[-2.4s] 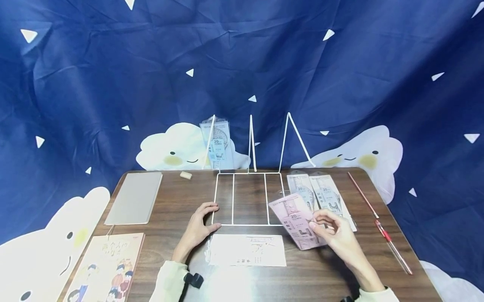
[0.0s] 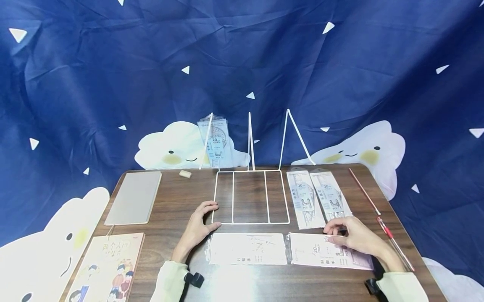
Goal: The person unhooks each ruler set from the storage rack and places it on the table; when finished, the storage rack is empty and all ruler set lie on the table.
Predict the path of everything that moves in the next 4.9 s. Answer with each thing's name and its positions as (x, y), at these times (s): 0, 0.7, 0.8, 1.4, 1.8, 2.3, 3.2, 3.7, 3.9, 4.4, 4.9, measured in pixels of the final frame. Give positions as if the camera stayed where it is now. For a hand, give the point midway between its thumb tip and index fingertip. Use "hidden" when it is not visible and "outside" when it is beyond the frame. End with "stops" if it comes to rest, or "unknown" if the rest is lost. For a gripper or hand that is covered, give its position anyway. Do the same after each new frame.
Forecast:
blue packaged ruler set: (215, 143) (215, 143) (215, 143) (215, 143) (215, 143) (215, 143) (216, 143) (217, 144) (218, 146) (215, 152) (215, 168)
left hand: (225, 215) (225, 215) (225, 215) (225, 215) (225, 215) (223, 208) (211, 152) (215, 151) (218, 153) (216, 161) (214, 173)
right hand: (332, 236) (301, 221) (295, 218) (286, 217) stops

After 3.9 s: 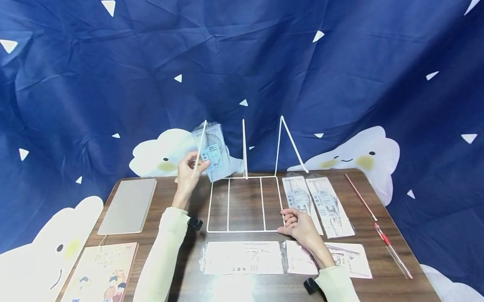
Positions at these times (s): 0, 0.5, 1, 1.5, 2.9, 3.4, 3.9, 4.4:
blue packaged ruler set: (212, 152) (209, 158) (208, 175) (204, 189) (183, 217) (158, 211) (153, 214) (154, 216)
left hand: (212, 159) (211, 167) (208, 180) (206, 194) (191, 221) (164, 212) (157, 209) (159, 210)

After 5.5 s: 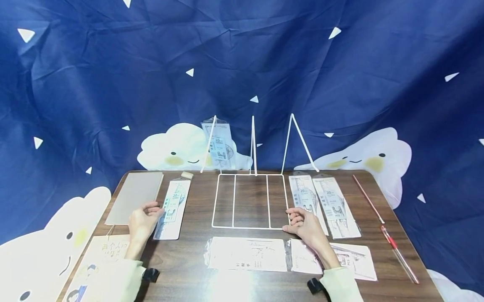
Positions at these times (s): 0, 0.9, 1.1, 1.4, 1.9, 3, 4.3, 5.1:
blue packaged ruler set: (219, 146) (219, 146) (219, 146) (218, 146) (218, 146) (217, 169) (205, 205) (200, 213)
left hand: (167, 206) (205, 156) (211, 149) (215, 147) (217, 149) (213, 168) (200, 201) (194, 210)

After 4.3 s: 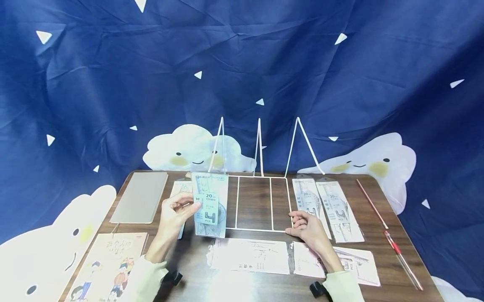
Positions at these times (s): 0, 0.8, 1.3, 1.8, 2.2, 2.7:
blue packaged ruler set: (210, 205) (205, 212) (197, 209) stops
left hand: (205, 201) (199, 209) (192, 204) (196, 197) stops

